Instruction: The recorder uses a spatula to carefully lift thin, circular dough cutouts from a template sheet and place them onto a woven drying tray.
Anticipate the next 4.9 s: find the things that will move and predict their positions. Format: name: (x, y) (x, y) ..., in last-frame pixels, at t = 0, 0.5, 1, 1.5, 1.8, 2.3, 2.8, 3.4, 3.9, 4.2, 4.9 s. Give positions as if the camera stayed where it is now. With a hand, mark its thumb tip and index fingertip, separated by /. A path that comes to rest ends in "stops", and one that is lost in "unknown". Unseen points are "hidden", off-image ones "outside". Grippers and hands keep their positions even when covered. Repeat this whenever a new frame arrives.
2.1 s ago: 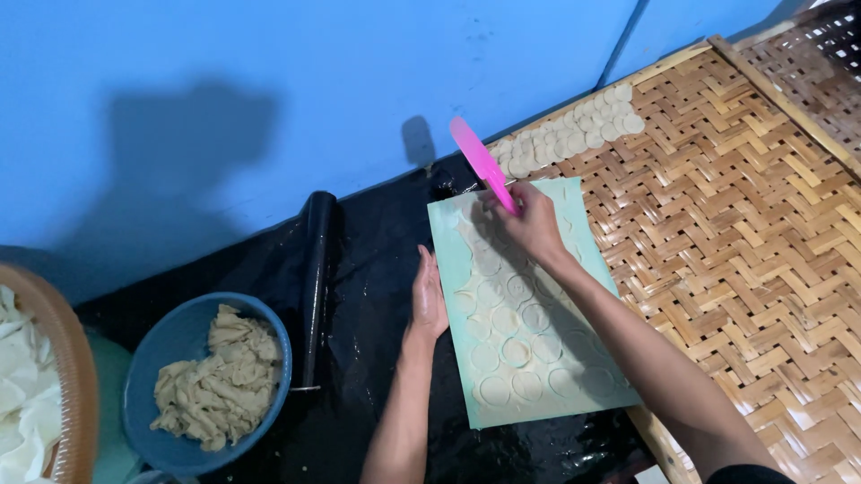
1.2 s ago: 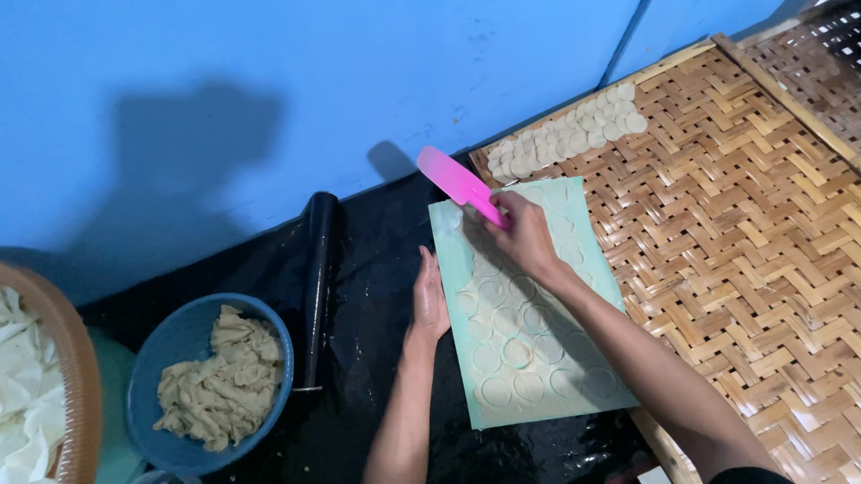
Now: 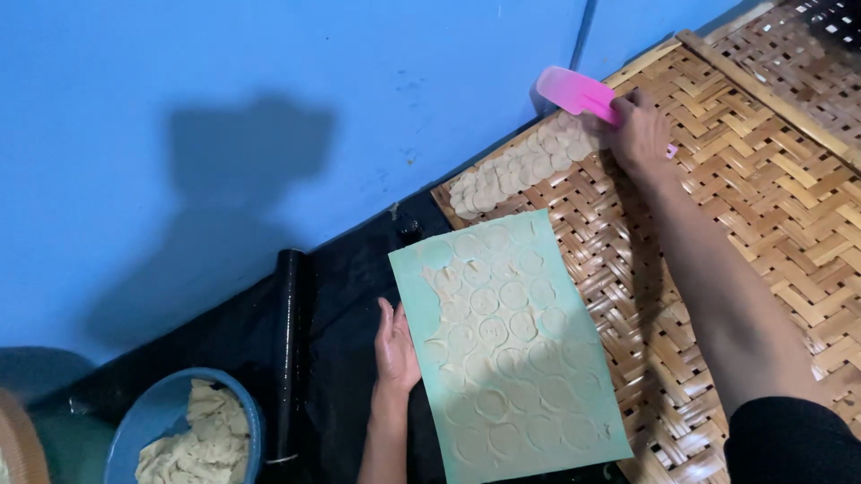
pink spatula: (587, 97) (581, 106) (572, 210) (523, 262) (519, 261) (511, 258) (513, 254) (515, 255) (511, 254) (503, 257) (659, 145)
round dough cutout: (596, 176) (596, 161) (596, 144) (596, 144) (596, 144) (596, 144) (596, 144) (596, 144) (596, 144) (596, 144) hidden
round dough cutout: (468, 247) (468, 247) (468, 247) (468, 247) (468, 247) (468, 247) (468, 247) (468, 247) (465, 243) (456, 247) (622, 125)
right hand: (592, 124)/(609, 106) (602, 131)/(603, 106) (601, 239)/(594, 254) (543, 295)/(559, 297) (541, 295)/(554, 300) (531, 289)/(546, 291) (531, 282)/(542, 283) (535, 284)/(549, 287) (528, 279)/(544, 283) (526, 281)/(531, 292) (663, 170)/(671, 189)

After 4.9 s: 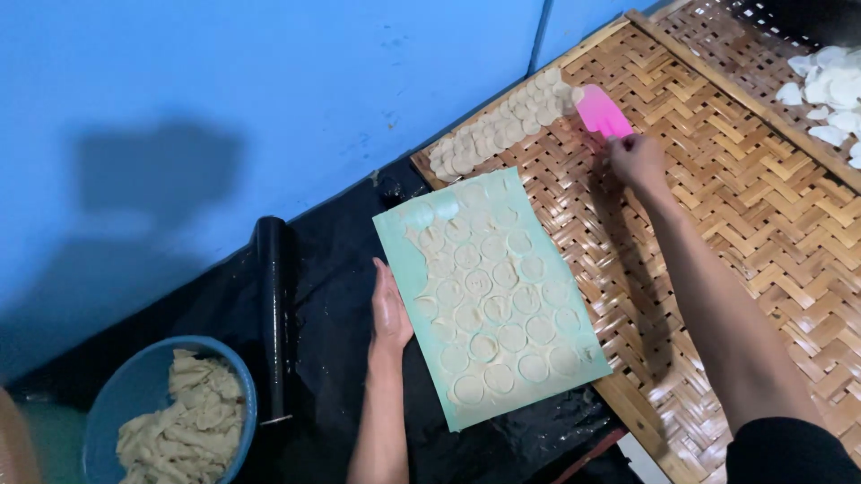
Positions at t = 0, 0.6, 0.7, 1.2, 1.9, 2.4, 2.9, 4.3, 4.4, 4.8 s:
pink spatula: (605, 116) (604, 107) (606, 105) (513, 200) (501, 233) (493, 234) (504, 225) (601, 83) (597, 80) (518, 192)
round dough cutout: (457, 230) (457, 230) (457, 230) (457, 230) (457, 230) (449, 225) (462, 211) (564, 95) stops
right hand: (610, 137)/(617, 155) (610, 128)/(624, 139) (606, 128)/(629, 128) (542, 227)/(540, 213) (531, 256)/(534, 253) (525, 253)/(528, 262) (541, 246)/(533, 249) (598, 122)/(623, 106) (604, 115)/(620, 107) (544, 226)/(549, 220)

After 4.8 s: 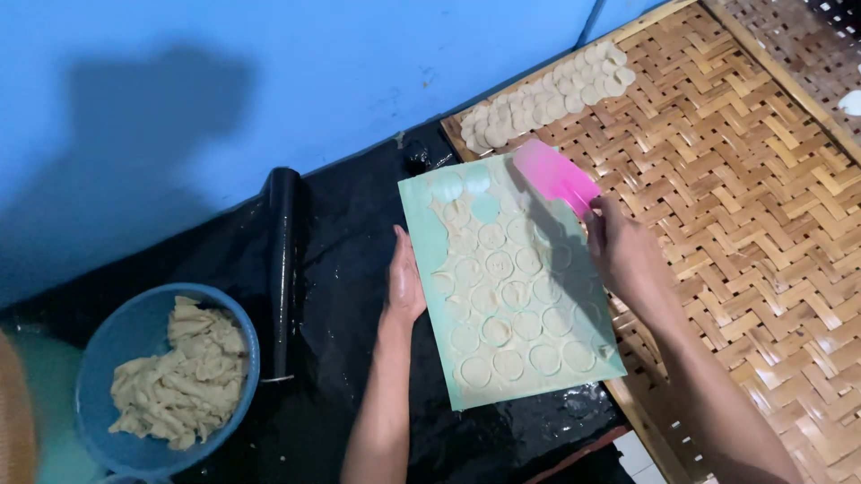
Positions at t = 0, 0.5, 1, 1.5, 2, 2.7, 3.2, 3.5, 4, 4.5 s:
pink spatula: (561, 179) (561, 191) (556, 193) (547, 193) (565, 174) (655, 60) (652, 63) (661, 62) (595, 205) (588, 218)
round dough cutout: (504, 172) (504, 172) (504, 172) (511, 174) (526, 151) (630, 37) (621, 57) stops
right hand: (584, 218)/(589, 212) (587, 228)/(592, 219) (585, 230)/(588, 219) (578, 220)/(580, 211) (591, 212)/(588, 213) (667, 85)/(664, 90) (663, 87)/(673, 94) (674, 93)/(680, 90) (625, 241)/(631, 229) (618, 257)/(620, 244)

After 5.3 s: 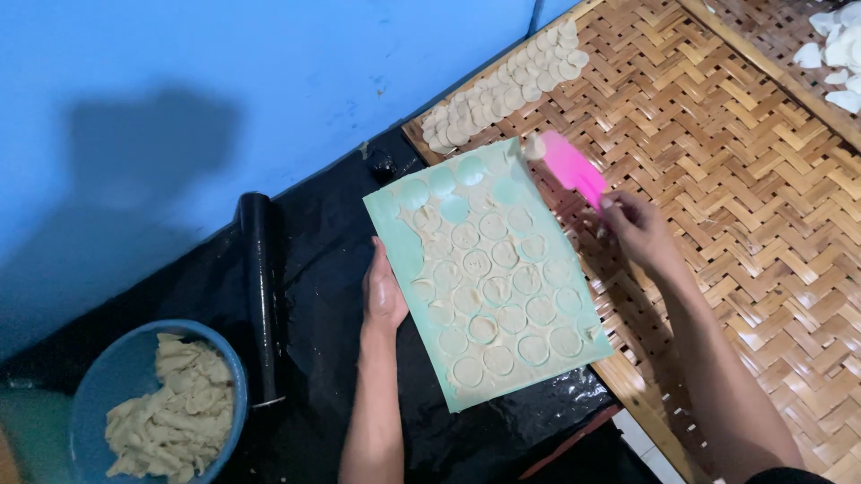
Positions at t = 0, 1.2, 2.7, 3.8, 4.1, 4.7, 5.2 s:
pink spatula: (576, 169) (624, 59) (532, 210) (526, 209) (525, 210) (524, 209) (616, 74)
round dough cutout: (534, 148) (580, 59) (580, 59) (580, 59) (580, 59) (580, 59) hidden
round dough cutout: (480, 200) (480, 200) (480, 200) (485, 202) (480, 203) (477, 200) (584, 51)
right hand: (603, 209)/(596, 211) (641, 94)/(652, 82) (568, 246)/(566, 229) (562, 236)/(562, 225) (562, 235)/(563, 222) (560, 236)/(555, 237) (624, 111)/(628, 111)

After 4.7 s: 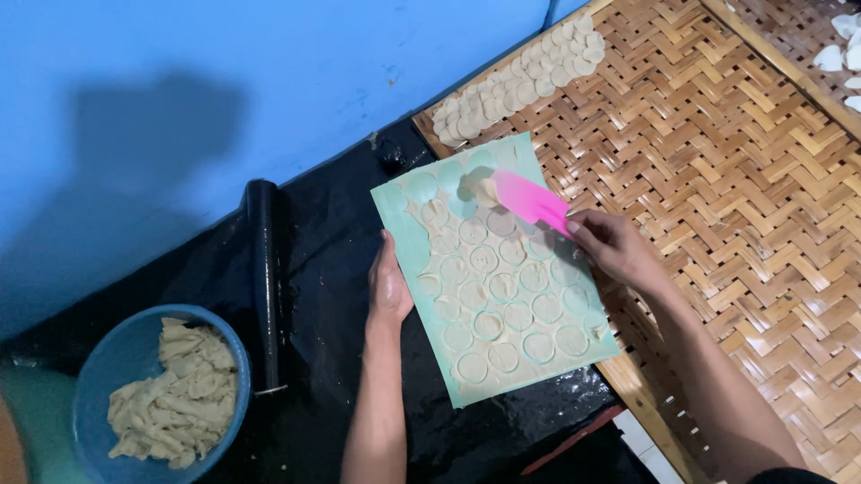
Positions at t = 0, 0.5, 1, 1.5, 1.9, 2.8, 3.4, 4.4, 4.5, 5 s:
pink spatula: (534, 203) (631, 69) (633, 45) (639, 38) (573, 171) (561, 171) (570, 171) (603, 118) (618, 92) (634, 50)
round dough cutout: (487, 192) (600, 44) (600, 28) (599, 20) (599, 20) (599, 20) (599, 20) (599, 20) (599, 20) hidden
round dough cutout: (509, 155) (509, 155) (509, 155) (509, 155) (509, 155) (509, 155) (520, 159) (571, 86) (594, 60) (601, 30)
right hand: (570, 231)/(564, 232) (638, 107)/(642, 107) (639, 68)/(647, 74) (654, 77)/(664, 66) (599, 212)/(607, 196) (586, 206)/(595, 191) (594, 203)/(601, 191) (619, 156)/(616, 158) (631, 129)/(632, 130) (642, 78)/(648, 81)

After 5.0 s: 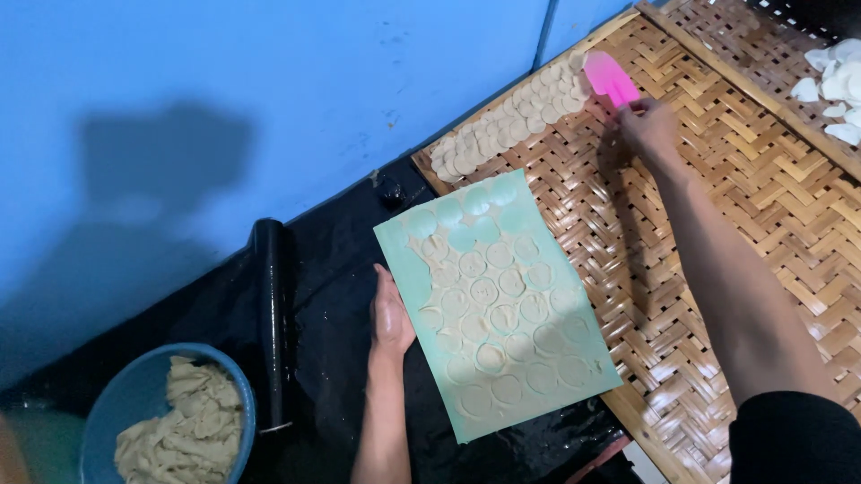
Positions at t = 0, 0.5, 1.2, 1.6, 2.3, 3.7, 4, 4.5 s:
pink spatula: (612, 82) (630, 77) (496, 243) (484, 243) (482, 240) (456, 264) (461, 253) (462, 254)
round dough cutout: (435, 249) (435, 249) (435, 249) (435, 249) (435, 249) (409, 255) (414, 245) (416, 245)
left hand: (376, 265)/(414, 248) (376, 265)/(412, 247) (372, 259)/(408, 241) (373, 258)/(410, 242) (377, 258)/(407, 244) (428, 273)/(414, 245) (418, 268)/(413, 243) (415, 267)/(414, 245)
right hand: (621, 107)/(627, 110) (625, 124)/(655, 99) (538, 275)/(537, 256) (521, 275)/(522, 256) (532, 272)/(520, 254) (491, 291)/(488, 280) (495, 282)/(494, 273) (496, 282)/(495, 274)

